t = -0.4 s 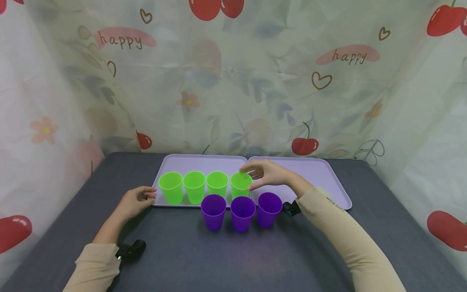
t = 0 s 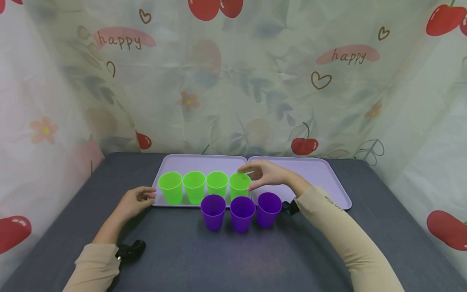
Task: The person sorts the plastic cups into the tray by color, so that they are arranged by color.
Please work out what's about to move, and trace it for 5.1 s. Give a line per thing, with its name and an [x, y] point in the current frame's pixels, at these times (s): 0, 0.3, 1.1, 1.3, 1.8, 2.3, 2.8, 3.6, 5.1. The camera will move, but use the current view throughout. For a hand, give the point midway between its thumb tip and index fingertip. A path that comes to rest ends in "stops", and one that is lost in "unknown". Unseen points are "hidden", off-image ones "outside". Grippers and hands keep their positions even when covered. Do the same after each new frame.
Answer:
purple plastic cup: [213, 212] [213, 212] [213, 212] [213, 212] [213, 212] [213, 212] [213, 212] [213, 212] [209, 201]
left hand: [158, 195] [159, 194] [158, 194] [158, 195] [158, 194] [158, 194] [147, 176] [211, 197] [213, 194]
right hand: [243, 180] [245, 175] [282, 171] [298, 173] [333, 189] [337, 200] stops

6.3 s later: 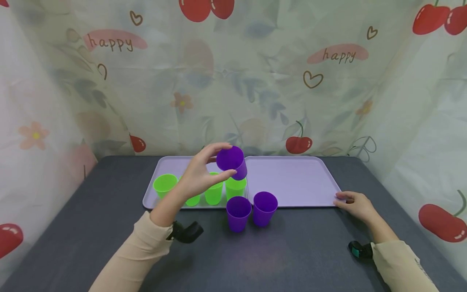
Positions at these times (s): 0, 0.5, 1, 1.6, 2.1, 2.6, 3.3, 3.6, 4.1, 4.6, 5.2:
purple plastic cup: [232, 162] [248, 165] [256, 171] [259, 181] stops
left hand: [233, 160] [249, 163] [258, 167] [261, 178] [262, 181] [263, 181] [261, 176] [252, 183] [239, 203] stops

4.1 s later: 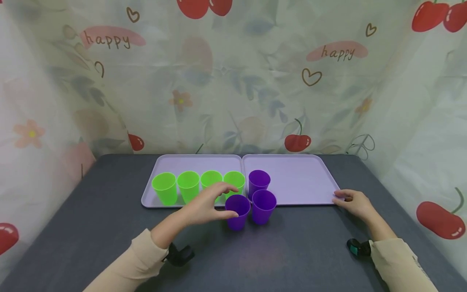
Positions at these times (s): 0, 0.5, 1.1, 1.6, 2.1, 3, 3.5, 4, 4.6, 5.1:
purple plastic cup: [237, 212] [237, 212] [237, 211] [235, 209] [236, 203] [241, 185] [250, 175] [263, 165] [279, 168] [284, 176]
left hand: [238, 201] [236, 203] [236, 203] [236, 202] [236, 196] [241, 181] [250, 172] [263, 163] [277, 165] [283, 171]

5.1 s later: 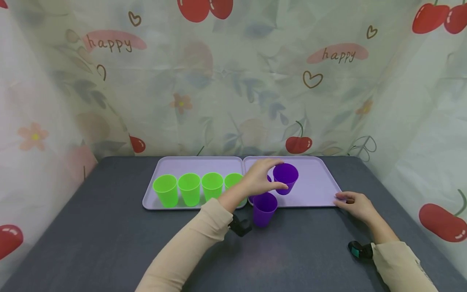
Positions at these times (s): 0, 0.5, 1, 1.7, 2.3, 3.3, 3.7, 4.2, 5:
purple plastic cup: [285, 178] [285, 184] stops
left hand: [284, 173] [283, 178] [283, 181] [282, 175] [267, 192] [265, 200] stops

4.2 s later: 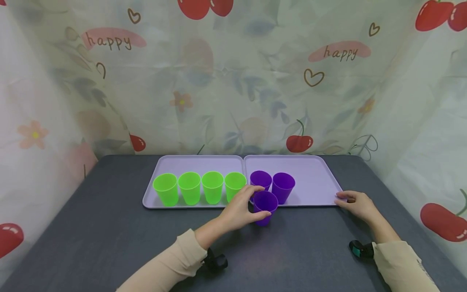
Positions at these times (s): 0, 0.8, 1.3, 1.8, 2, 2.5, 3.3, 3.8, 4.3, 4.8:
purple plastic cup: [265, 208] [265, 208] [266, 206] [265, 203] [268, 200] [283, 198] [303, 187] [309, 184] stops
left hand: [266, 199] [266, 199] [266, 198] [266, 195] [269, 194] [283, 193] [302, 183] [308, 179] stops

